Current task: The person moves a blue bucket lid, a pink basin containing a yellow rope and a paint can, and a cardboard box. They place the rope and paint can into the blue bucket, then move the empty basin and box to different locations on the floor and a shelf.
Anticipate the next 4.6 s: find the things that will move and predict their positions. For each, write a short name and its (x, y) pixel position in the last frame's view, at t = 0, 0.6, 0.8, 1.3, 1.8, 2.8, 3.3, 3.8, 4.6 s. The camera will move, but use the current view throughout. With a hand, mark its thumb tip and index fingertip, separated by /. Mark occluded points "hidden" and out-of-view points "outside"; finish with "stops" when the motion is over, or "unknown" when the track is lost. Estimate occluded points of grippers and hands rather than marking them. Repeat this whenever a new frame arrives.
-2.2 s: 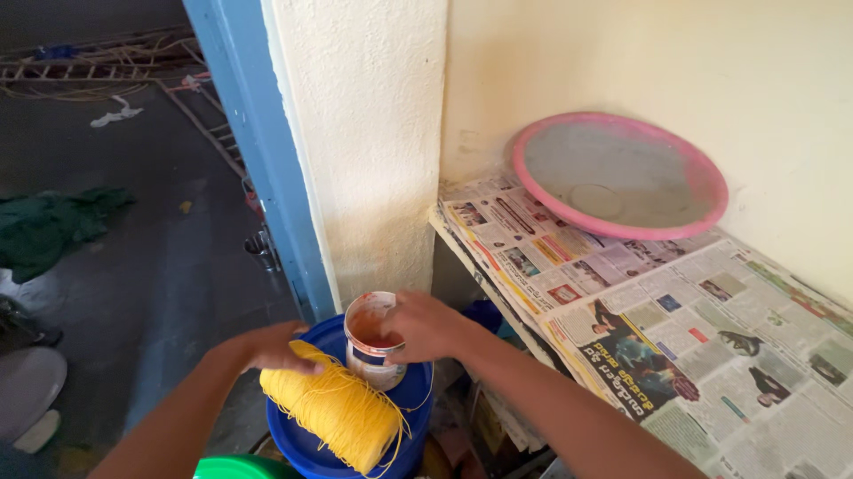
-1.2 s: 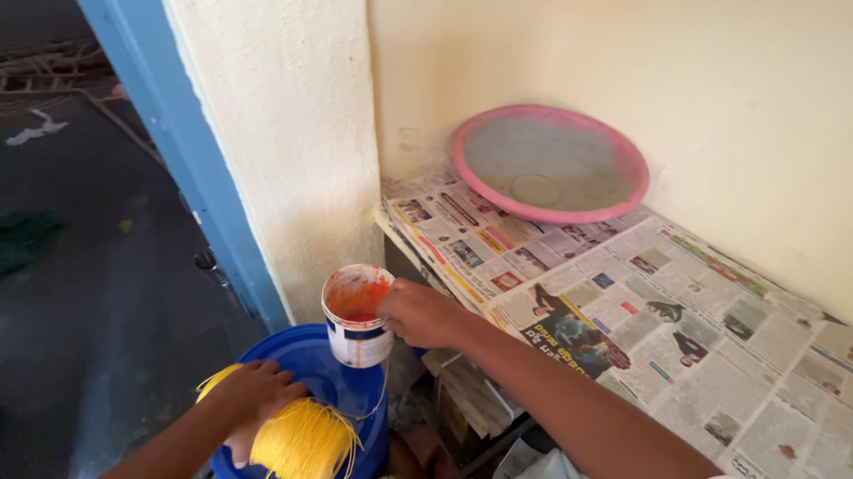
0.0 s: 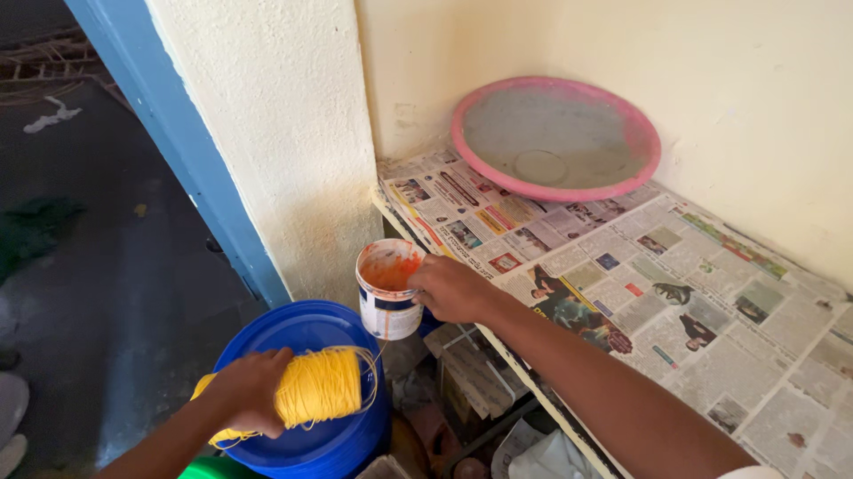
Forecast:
yellow rope spool: (287, 392) (283, 282) (312, 227) (471, 120) (513, 101) (521, 120) (524, 142) (538, 130) (521, 144)
white paint can with orange stains: (392, 289) (424, 225) (460, 187) (608, 124) (583, 148) (574, 153) (567, 153) (572, 151) (589, 148)
left hand: (272, 431)/(288, 363) (290, 318)/(271, 252) (320, 266)/(298, 206) (464, 163)/(433, 115) (507, 138)/(482, 99) (523, 155)/(511, 119) (534, 163)/(521, 130) (508, 158)/(501, 117) (362, 188)/(349, 140)
right hand: (418, 302)/(421, 298) (453, 246)/(451, 238) (491, 211)/(492, 201) (626, 138)/(623, 135) (605, 165)/(593, 154) (582, 155)/(574, 149) (576, 154)/(569, 150) (583, 156)/(557, 139) (515, 141)/(519, 103)

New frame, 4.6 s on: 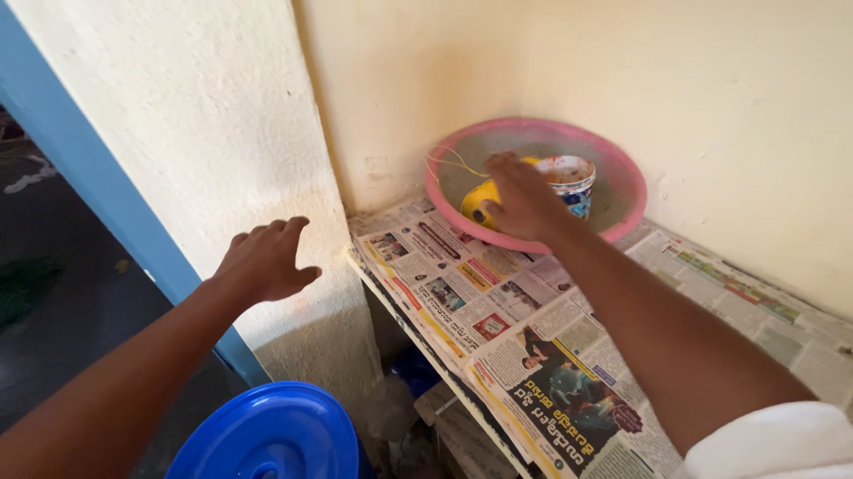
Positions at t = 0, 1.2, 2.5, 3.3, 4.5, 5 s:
left hand: (317, 274)/(301, 220) outside/(203, 438) outside/(237, 464) outside/(195, 447) outside/(186, 463) outside/(188, 461)
right hand: (486, 206)/(488, 165) (285, 469)/(266, 405) outside/(265, 453) outside/(287, 421) outside/(299, 413) outside/(303, 411)

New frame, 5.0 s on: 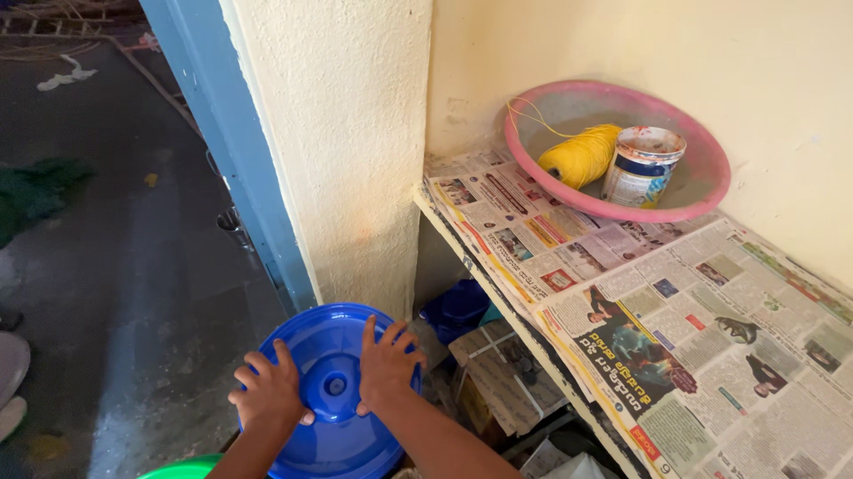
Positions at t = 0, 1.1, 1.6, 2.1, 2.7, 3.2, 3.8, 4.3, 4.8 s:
blue bucket lid: (335, 387) (335, 387) (333, 397) (332, 394) (344, 397) (362, 374) (491, 325) (613, 310) (746, 323)
left hand: (312, 422)/(273, 340) (306, 422)/(264, 343) (295, 413)/(252, 352) (274, 397)/(250, 375) (256, 385)/(238, 382) (261, 350)/(254, 344) (387, 278)/(373, 285) (512, 245)/(484, 262) (627, 255)/(597, 270)
right hand: (361, 416)/(375, 315) (367, 391)/(371, 318) (370, 386)/(382, 326) (388, 362)/(388, 322) (408, 362)/(407, 319) (434, 306)/(435, 295) (563, 274)/(557, 256) (689, 269)/(686, 263) (846, 320)/(840, 314)

